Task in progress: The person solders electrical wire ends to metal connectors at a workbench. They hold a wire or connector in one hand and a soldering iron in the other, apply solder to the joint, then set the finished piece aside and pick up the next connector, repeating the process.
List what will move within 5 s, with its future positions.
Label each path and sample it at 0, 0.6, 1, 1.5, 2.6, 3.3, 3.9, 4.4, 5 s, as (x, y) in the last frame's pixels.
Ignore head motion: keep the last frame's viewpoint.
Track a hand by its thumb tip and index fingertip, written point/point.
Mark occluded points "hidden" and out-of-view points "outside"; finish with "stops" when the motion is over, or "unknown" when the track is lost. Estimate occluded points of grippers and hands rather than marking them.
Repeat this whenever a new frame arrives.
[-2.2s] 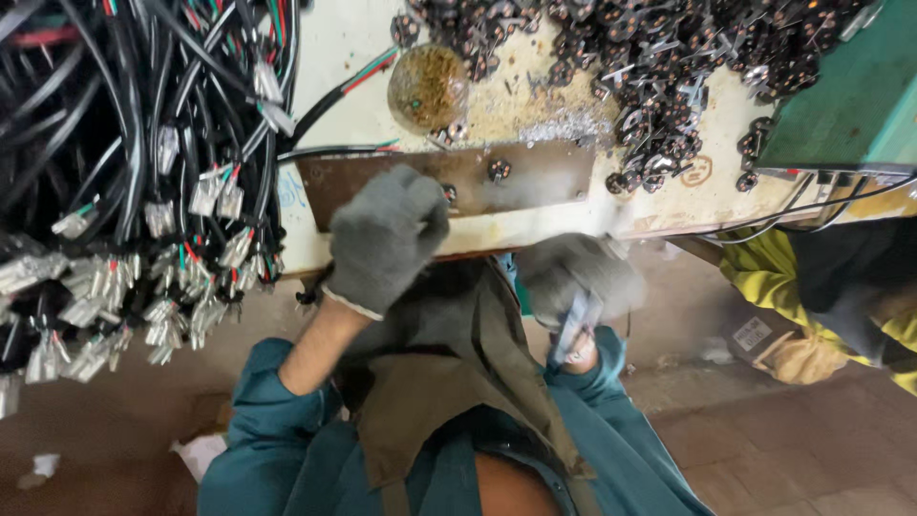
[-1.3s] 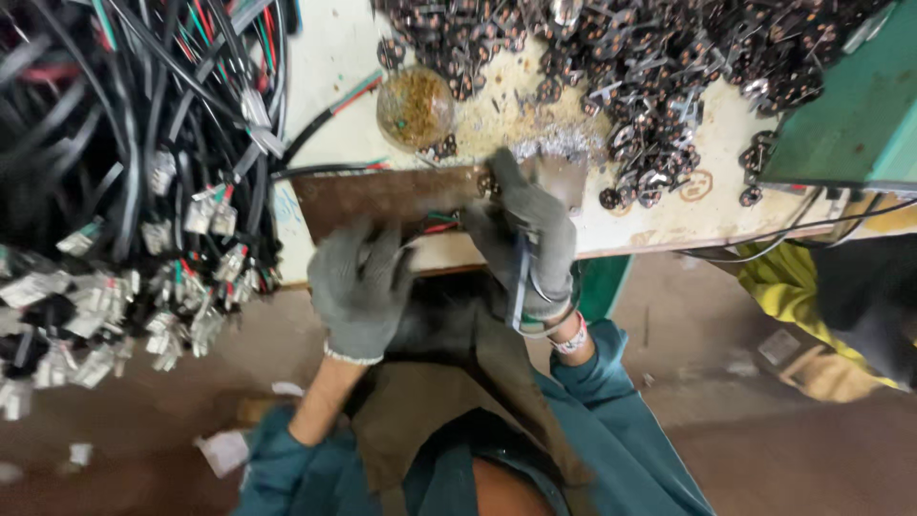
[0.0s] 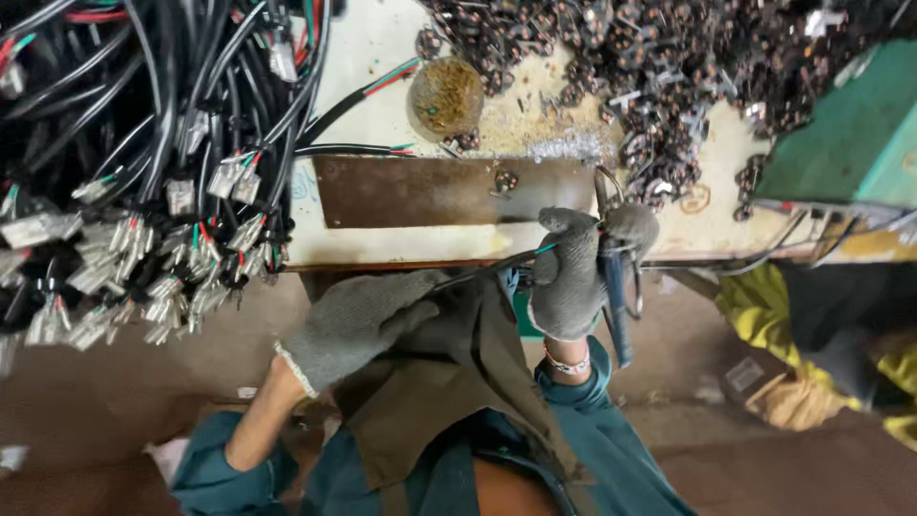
soldering iron with blue handle: (612, 272) (537, 261) (542, 283) (543, 278) (552, 290) (541, 280) (539, 272) (545, 300) (524, 297)
black cable with red and green wires: (437, 287) (421, 257) (426, 261) (425, 271) (429, 284) (415, 271) (417, 269) (420, 272) (410, 263)
left hand: (436, 304)/(444, 273) (450, 264)/(451, 244) (453, 266)/(450, 248) (457, 275)/(455, 263) (462, 309)/(468, 283) (441, 268)/(442, 258) (440, 267)/(444, 257) (444, 268)/(448, 257) (442, 263)/(440, 253)
right hand: (539, 234)/(541, 215) (475, 249)/(502, 232) (474, 256)/(497, 243) (478, 262)/(492, 257) (475, 301)/(495, 263) (459, 287)/(487, 259) (477, 266)/(521, 229) (466, 289)/(478, 281) (473, 271)/(499, 231)

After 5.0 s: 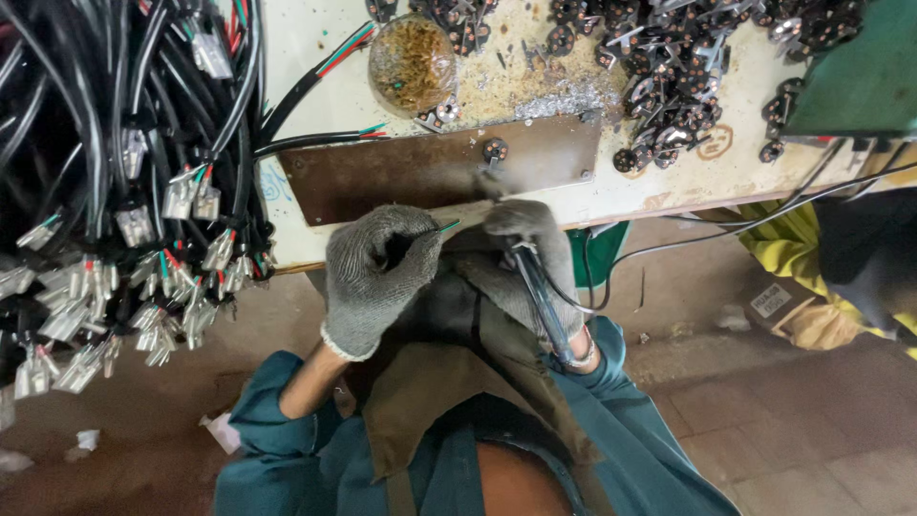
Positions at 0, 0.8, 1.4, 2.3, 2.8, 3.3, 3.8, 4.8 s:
soldering iron with blue handle: (527, 269) (562, 245) (554, 221) (538, 251) (534, 255) (535, 249) (526, 256) (604, 263)
black cable with red and green wires: (401, 247) (427, 241) (369, 167) (364, 243) (367, 243) (366, 238) (366, 242) (346, 239)
round black metal connector: (493, 151) (493, 151) (493, 151) (493, 151) (493, 151) (493, 151) (493, 151) (444, 175)
left hand: (436, 242)/(432, 233) (471, 225)/(458, 218) (409, 135)/(390, 127) (453, 190)/(446, 175) (465, 200)/(452, 181) (465, 196)/(453, 173) (464, 208)/(454, 176) (448, 195)/(443, 188)
right hand: (471, 246)/(493, 200) (499, 220)/(521, 218) (510, 179)/(548, 167) (497, 234)/(508, 218) (497, 235)/(503, 216) (498, 226)/(505, 215) (495, 230)/(500, 233) (561, 236)/(575, 199)

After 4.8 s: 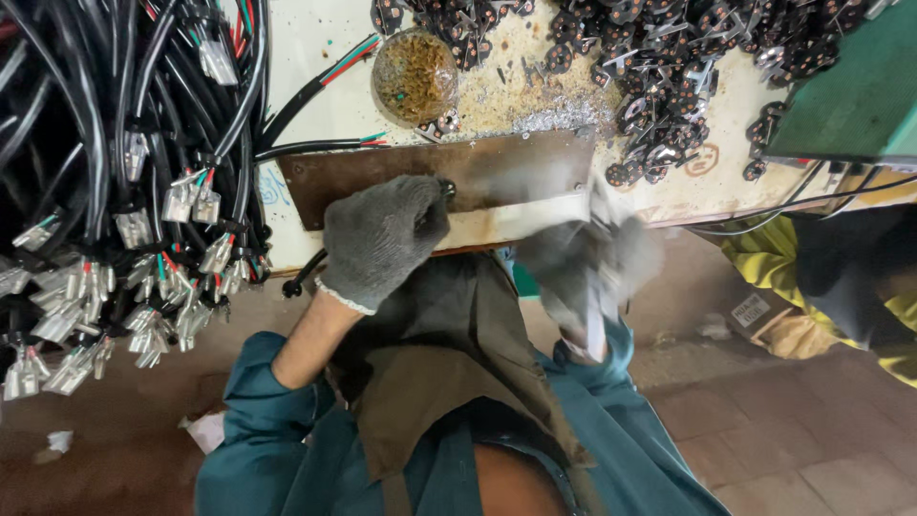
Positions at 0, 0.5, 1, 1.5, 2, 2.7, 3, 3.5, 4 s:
soldering iron with blue handle: (593, 272) (579, 264) (523, 266) (531, 254) (541, 248) (540, 257) (567, 239) (526, 256) (515, 238)
black cable with red and green wires: (341, 244) (347, 241) (350, 248) (393, 242) (392, 241) (418, 239) (342, 136) (378, 240) (399, 228)
round black metal connector: (446, 188) (459, 189) (459, 183) (447, 174) (443, 177) (461, 186) (327, 45) (422, 184) (460, 190)
left hand: (443, 203)/(439, 196) (454, 204)/(446, 201) (457, 194)/(438, 191) (452, 206)/(432, 184) (440, 226)/(438, 214) (462, 219)/(461, 216) (386, 116)/(375, 112) (430, 229)/(424, 220) (451, 215)/(446, 196)
right hand: (552, 245)/(566, 209) (541, 239)/(554, 208) (469, 214)/(478, 201) (468, 227)/(491, 217) (496, 217)/(490, 196) (485, 218)/(489, 211) (526, 194)/(558, 188) (484, 208)/(498, 229) (473, 205)/(497, 190)

